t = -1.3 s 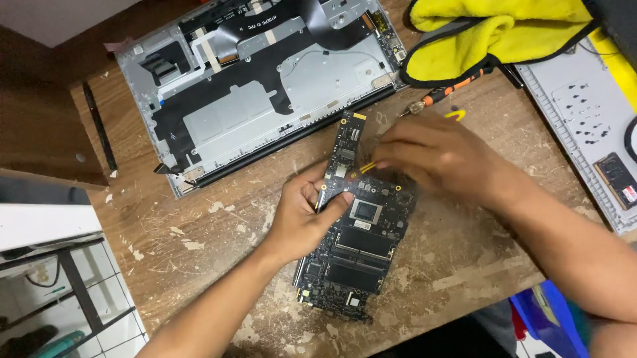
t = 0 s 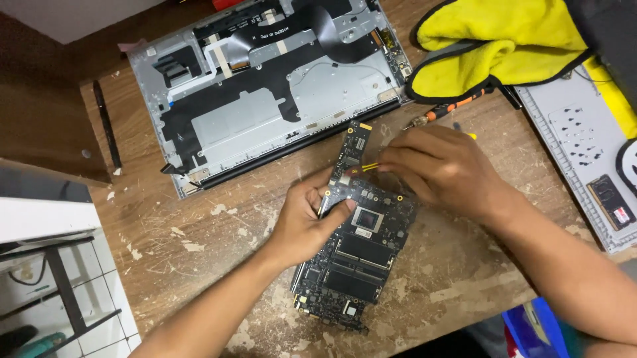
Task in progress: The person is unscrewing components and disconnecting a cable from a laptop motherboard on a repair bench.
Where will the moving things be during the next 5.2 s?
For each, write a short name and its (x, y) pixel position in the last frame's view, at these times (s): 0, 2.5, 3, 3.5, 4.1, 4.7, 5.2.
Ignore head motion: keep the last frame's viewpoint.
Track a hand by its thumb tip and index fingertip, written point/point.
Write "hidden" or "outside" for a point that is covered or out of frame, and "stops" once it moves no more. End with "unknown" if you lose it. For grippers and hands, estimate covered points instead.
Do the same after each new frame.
black laptop motherboard: (356, 239) (331, 256) (331, 256) (331, 256) (342, 262) (336, 261) (335, 261)
small yellow-handled brush: (410, 156) (415, 186) (413, 182) (420, 182) (406, 187) (404, 179) (403, 179)
right hand: (380, 163)/(379, 160) (399, 195)/(396, 190) (398, 192)/(394, 186) (403, 193)/(400, 181) (397, 195)/(390, 195) (396, 188)/(395, 191) (390, 189)/(389, 195)

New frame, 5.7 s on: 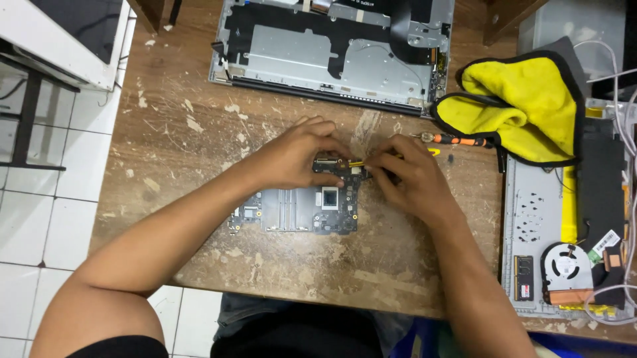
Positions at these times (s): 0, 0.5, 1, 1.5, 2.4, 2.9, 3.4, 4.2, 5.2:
small yellow-handled brush: (388, 159) (388, 156) (389, 159) (390, 158) (393, 159) (389, 160) (388, 163) (396, 163) (375, 162)
left hand: (342, 186)/(344, 160) (344, 183)/(345, 157) (346, 171)/(345, 160) (346, 170)/(346, 161) (23, 313)/(26, 309) (143, 344)/outside outside (17, 283)/(12, 300) (320, 175)/(326, 155)
right hand: (369, 165)/(371, 169) (364, 163)/(367, 162) (364, 162)/(366, 162) (365, 160)/(368, 160) (362, 161)/(373, 159) (360, 162)/(370, 160) (358, 165)/(368, 162) (363, 166)/(374, 162) (353, 163)/(361, 167)

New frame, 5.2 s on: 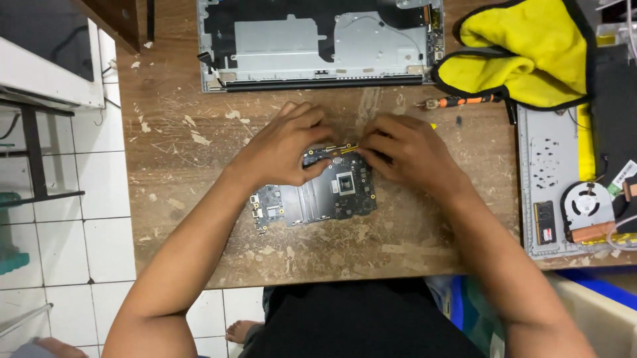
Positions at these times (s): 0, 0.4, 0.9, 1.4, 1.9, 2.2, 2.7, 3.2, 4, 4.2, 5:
small yellow-handled brush: (380, 141) (378, 140) (383, 144) (383, 148) (384, 150) (383, 145) (384, 144) (377, 146) (379, 146) (365, 151) (363, 150)
left hand: (328, 163)/(331, 142) (328, 163)/(328, 146) (329, 164)/(328, 148) (331, 157)/(329, 151) (331, 159)/(329, 152) (332, 163)/(328, 152) (330, 169)/(328, 152) (329, 167)/(327, 149) (329, 170)/(327, 150) (327, 175)/(326, 149) (328, 184)/(328, 148)
right hand: (358, 146)/(367, 148) (361, 145)/(363, 144) (364, 147)/(365, 146) (364, 151)/(366, 149) (366, 152)/(375, 143) (372, 145)/(385, 140) (375, 145)/(385, 141) (371, 147)/(380, 142) (372, 147)/(388, 147) (359, 151)/(377, 153) (352, 151)/(369, 146)

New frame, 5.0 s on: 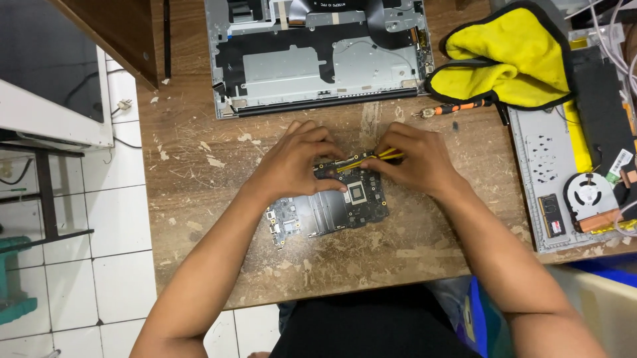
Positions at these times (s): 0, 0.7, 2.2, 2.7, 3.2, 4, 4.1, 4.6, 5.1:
small yellow-handled brush: (373, 160) (370, 163) (381, 157) (381, 158) (386, 155) (399, 148) (400, 148) (391, 154) (389, 155)
right hand: (363, 161)/(379, 155) (359, 162)/(380, 158) (371, 158)/(392, 155) (372, 160)/(394, 155) (376, 157)/(398, 151) (391, 154)/(409, 147) (390, 153)/(410, 147) (384, 156)/(403, 152) (381, 157)/(401, 152)

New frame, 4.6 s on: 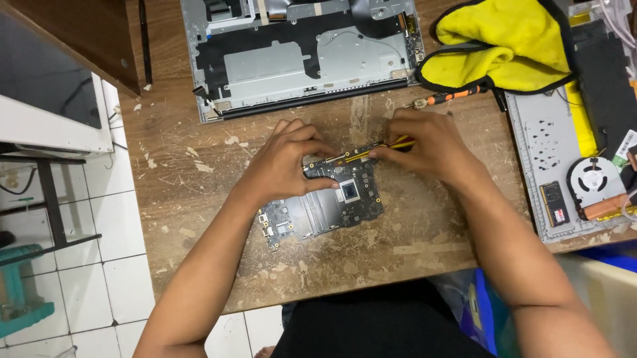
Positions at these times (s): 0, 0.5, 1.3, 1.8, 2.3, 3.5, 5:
small yellow-handled brush: (383, 149) (381, 150) (385, 166) (384, 192) (377, 193) (380, 198) (386, 199)
right hand: (376, 152)/(396, 146) (373, 153)/(393, 146) (383, 169)/(381, 166) (370, 184)/(380, 187) (364, 180)/(375, 183) (371, 182)/(378, 188) (373, 185)/(382, 189)

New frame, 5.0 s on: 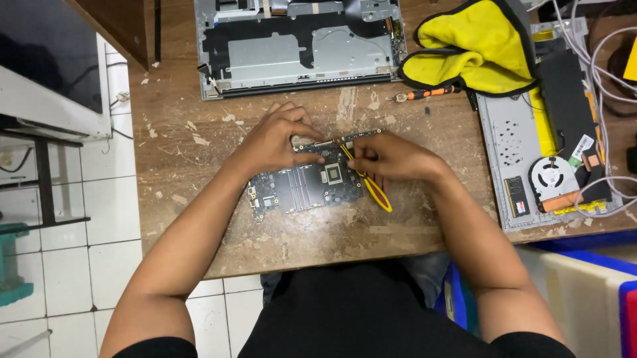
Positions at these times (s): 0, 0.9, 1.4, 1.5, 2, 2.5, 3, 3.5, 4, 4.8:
small yellow-handled brush: (364, 176) (367, 176) (371, 172) (373, 168) (368, 135) (370, 132) (372, 130) (376, 133) (373, 140) (367, 171)
right hand: (353, 162)/(361, 168) (355, 166)/(361, 169) (358, 165)/(363, 167) (359, 163)/(365, 165) (357, 142)/(373, 132) (358, 138)/(374, 130) (363, 137)/(377, 129) (368, 137)/(382, 132) (369, 143)/(381, 139) (354, 161)/(361, 166)

